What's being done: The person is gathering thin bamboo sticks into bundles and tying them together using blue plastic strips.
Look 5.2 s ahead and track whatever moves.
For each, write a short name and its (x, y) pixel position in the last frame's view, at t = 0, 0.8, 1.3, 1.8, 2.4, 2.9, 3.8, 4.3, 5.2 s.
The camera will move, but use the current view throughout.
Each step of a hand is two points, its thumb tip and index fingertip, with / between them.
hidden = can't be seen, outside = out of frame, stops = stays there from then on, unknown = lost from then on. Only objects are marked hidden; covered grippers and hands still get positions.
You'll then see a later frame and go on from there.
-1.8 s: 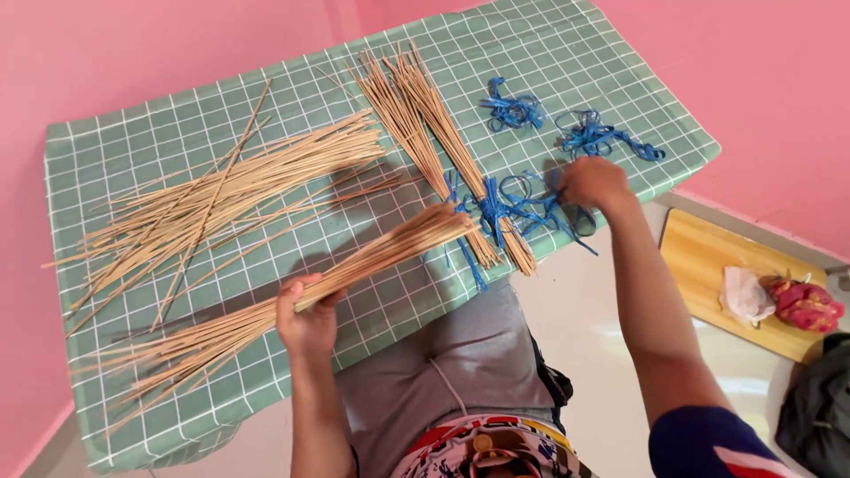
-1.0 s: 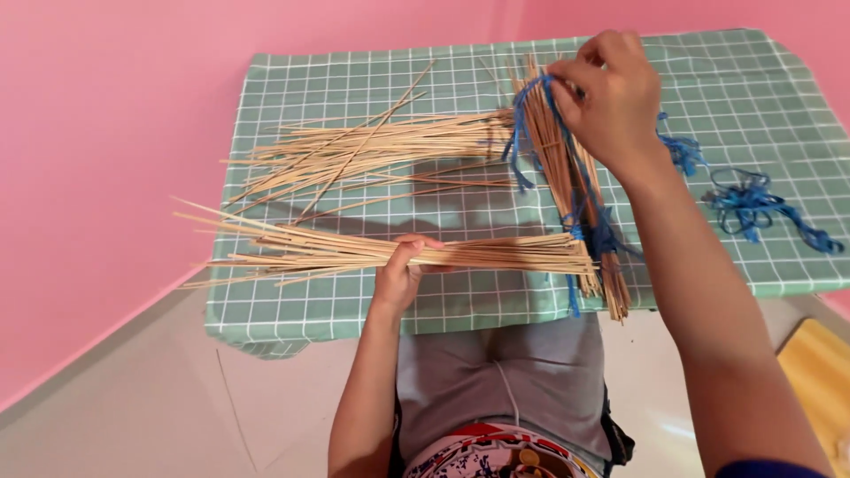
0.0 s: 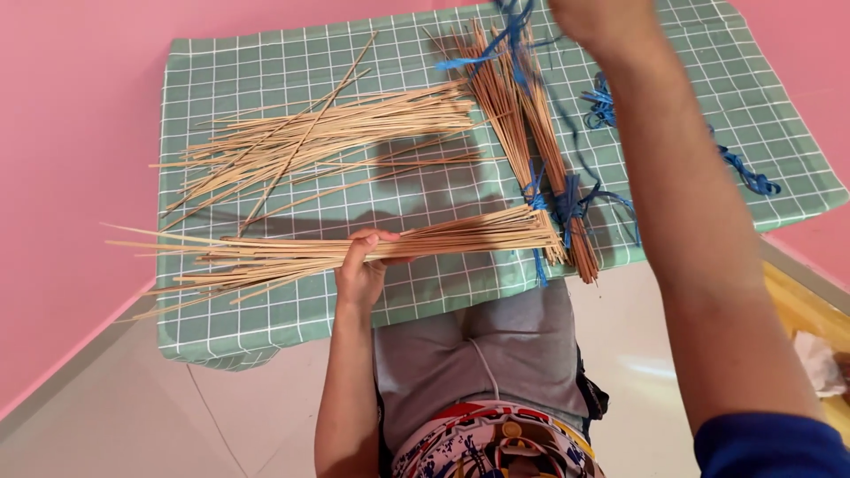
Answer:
bunch of thin bamboo sticks: (348, 252) (328, 253) (285, 254) (270, 259) (271, 261) (276, 258) (336, 253) (384, 233) (329, 249)
long blue plastic strip: (525, 53) (366, 242) (320, 239) (361, 194) (553, 158) (667, 158) (481, 136) (441, 188) (454, 167)
bamboo bundle tied with blue strip: (551, 157) (551, 157) (551, 157) (551, 157) (572, 146) (572, 152) (547, 146) stops
left hand: (372, 238)/(389, 236) (346, 237)/(335, 211) (318, 229)/(334, 227) (294, 232)/(289, 193) (284, 238)/(307, 237) (283, 241)/(307, 231) (347, 244)/(370, 239) (418, 228)/(437, 234) (358, 241)/(372, 241)
right hand: (519, 6)/(522, 18) (358, 244)/(339, 226) (486, 211)/(494, 180) (572, 198)/(570, 191) (642, 148)/(640, 168) (751, 105)/(740, 116) (516, 154)/(471, 95) (434, 196)/(422, 177) (583, 80)/(580, 71)

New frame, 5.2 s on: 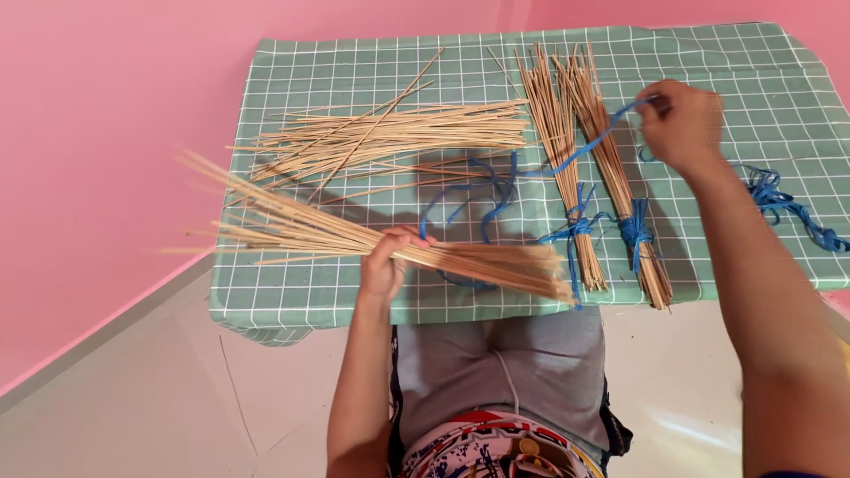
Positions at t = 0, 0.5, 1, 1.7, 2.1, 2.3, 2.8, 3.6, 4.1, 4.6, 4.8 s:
bunch of thin bamboo sticks: (375, 243) (350, 241) (372, 225) (396, 219) (425, 209) (425, 214) (439, 228) (447, 234) (450, 237) (444, 234) (444, 232)
long blue plastic strip: (505, 179) (512, 175) (475, 231) (495, 214) (479, 231) (474, 230) (482, 216) (492, 227) (498, 228) (506, 227) (507, 227)
left hand: (402, 239)/(416, 241) (373, 229)/(393, 227) (438, 217)/(459, 216) (482, 211)/(488, 210) (441, 190)/(461, 198) (445, 198)/(463, 205) (455, 212)/(467, 214) (479, 217)/(489, 216) (486, 219)/(498, 220) stops
right hand: (647, 108)/(644, 99) (635, 117)/(637, 104) (503, 205)/(491, 201) (526, 207)/(515, 202) (509, 262)/(503, 251) (568, 215)/(564, 168) (665, 201)/(597, 193) (671, 225)/(617, 216) (672, 230)/(620, 215) (665, 222)/(619, 222) (663, 223)/(620, 222)

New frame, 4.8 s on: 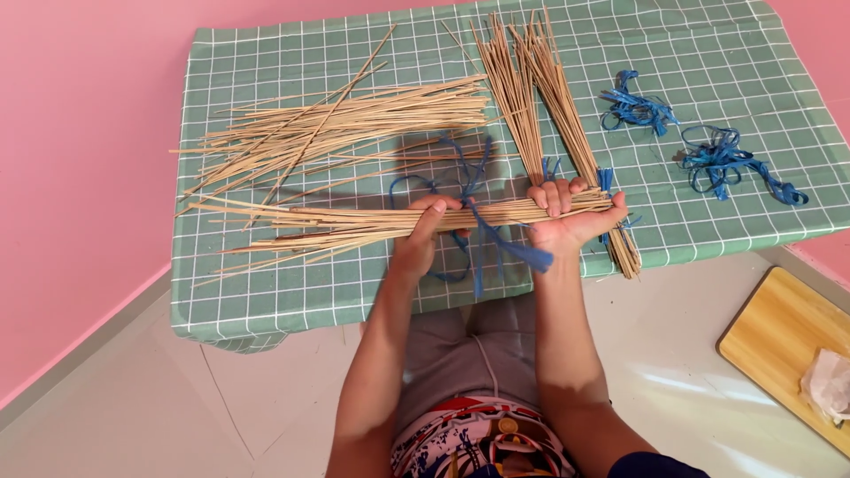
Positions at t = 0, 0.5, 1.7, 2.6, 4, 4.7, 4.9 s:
bunch of thin bamboo sticks: (409, 222) (413, 222) (378, 211) (353, 208) (354, 208) (289, 209) (276, 205)
long blue plastic strip: (471, 210) (481, 215) (452, 213) (473, 176) (434, 236) stops
left hand: (446, 202)/(461, 203) (480, 211)/(476, 205) (442, 196)/(434, 190) (395, 188)/(401, 191) (330, 177)/(364, 216) (296, 180)/(303, 222) (312, 178)/(317, 220)
right hand: (625, 191)/(584, 195) (637, 197)/(591, 199) (447, 226)/(453, 227) (594, 75)/(590, 82) (516, 159)/(495, 143) (477, 226)/(489, 155) (461, 236)/(469, 185)

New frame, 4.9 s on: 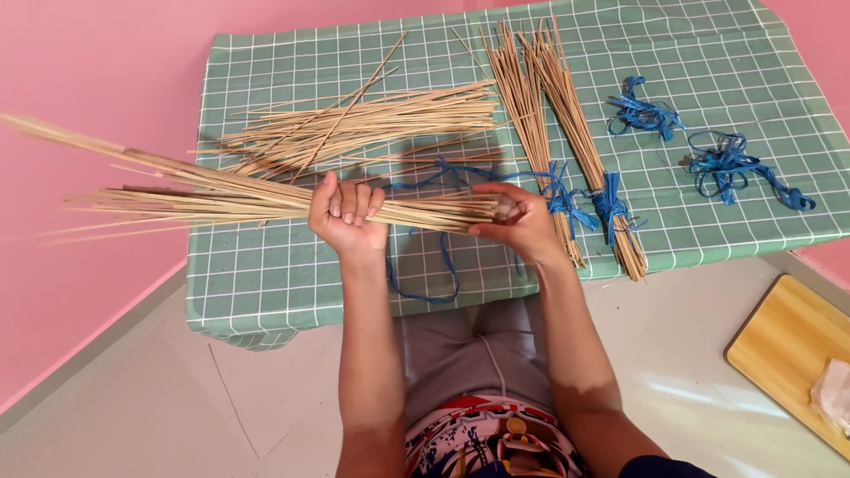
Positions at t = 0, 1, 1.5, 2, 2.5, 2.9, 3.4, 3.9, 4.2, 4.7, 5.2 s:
bunch of thin bamboo sticks: (290, 203) (342, 204) (403, 224) (398, 223) (401, 225) (386, 220) (344, 209) (379, 223) (374, 221) (355, 204) (362, 214)
left hand: (325, 178)/(329, 219) (337, 175)/(366, 207) (408, 196)/(415, 223) (436, 195)/(445, 218) (440, 192)/(441, 226) (434, 187)/(429, 224) (367, 173)/(372, 212) (433, 200)/(427, 226) (434, 193)/(433, 223) (447, 171)/(468, 194) (462, 189)/(477, 193)
right hand: (470, 237)/(479, 187) (508, 196)/(518, 149) (625, 175)/(556, 187) (603, 178)/(557, 194) (611, 177)/(559, 196) (602, 182)/(543, 190) (490, 215)/(505, 163) (591, 167)/(562, 152) (574, 164)/(569, 157) (562, 168)/(570, 161) (569, 172)/(579, 161)

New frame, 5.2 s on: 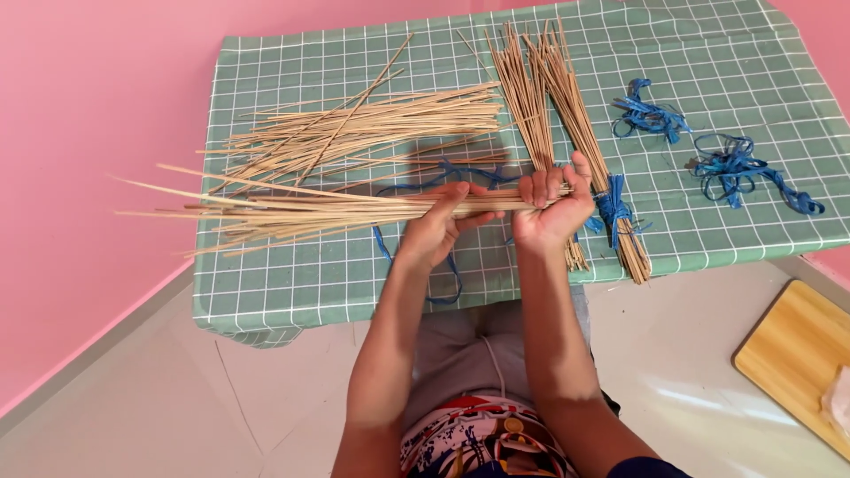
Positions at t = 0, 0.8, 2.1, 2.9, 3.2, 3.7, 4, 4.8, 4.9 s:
bunch of thin bamboo sticks: (365, 210) (312, 228) (383, 215) (377, 222) (363, 233) (364, 232) (360, 233) stops
long blue plastic strip: (449, 174) (454, 214) (469, 186) (483, 221) (437, 218) (479, 216) (472, 211) stops
left hand: (465, 185)/(480, 189) (369, 197)/(383, 199) (437, 201)/(447, 205) (454, 199)/(471, 185) (443, 193)/(450, 184) (448, 200)/(464, 191) (444, 200)/(458, 192) (434, 192)/(450, 189) (432, 194)/(448, 190)
right hand: (573, 169)/(584, 158) (495, 185)/(500, 179) (503, 191)/(501, 187) (518, 235)/(491, 193) (476, 222)/(479, 178) (504, 227)/(490, 205) (468, 225)/(473, 200) (471, 216)/(485, 195) (469, 215)/(482, 199)

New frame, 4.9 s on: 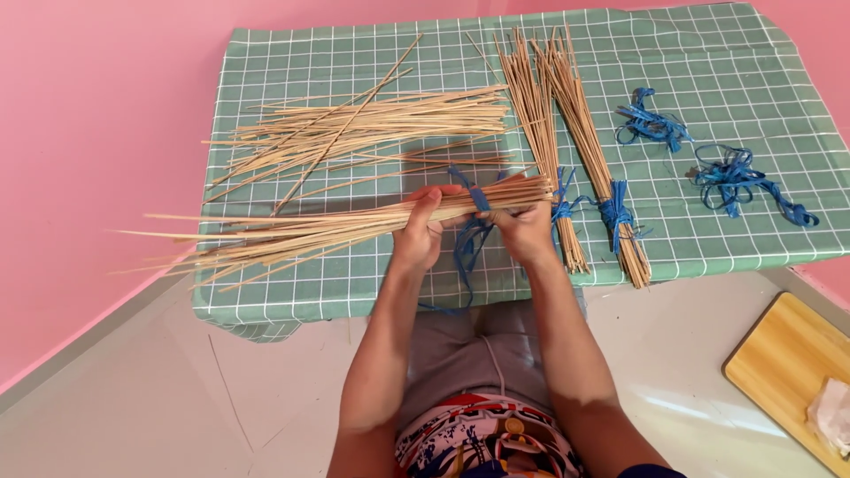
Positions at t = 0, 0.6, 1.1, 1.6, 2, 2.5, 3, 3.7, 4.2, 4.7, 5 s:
bunch of thin bamboo sticks: (361, 223) (372, 213) (374, 217) (391, 224) (382, 227) (367, 218) (362, 218) (310, 254) (358, 218) (342, 221) (333, 219)
long blue plastic strip: (479, 203) (476, 214) (497, 216) (513, 228) (498, 218) (477, 190) (481, 218) (462, 193) (473, 200) (467, 175) (482, 188)
left hand: (438, 192)/(454, 188) (432, 196)/(449, 196) (454, 198)/(470, 201) (467, 209)/(484, 217) (452, 204)/(468, 209) (430, 181)/(445, 180) (431, 199)/(439, 202) (424, 186)/(440, 190) (423, 189)/(438, 193) (416, 173)/(430, 176) (438, 177)/(452, 184)
right hand: (474, 213)/(487, 198) (509, 203)/(502, 194) (507, 185)/(500, 188) (516, 176)/(520, 172) (523, 165)/(525, 146) (484, 241)/(487, 236) (540, 183)/(529, 179) (485, 216)/(479, 212) (506, 195)/(497, 188) (490, 207)/(471, 202) (501, 190)/(504, 194)

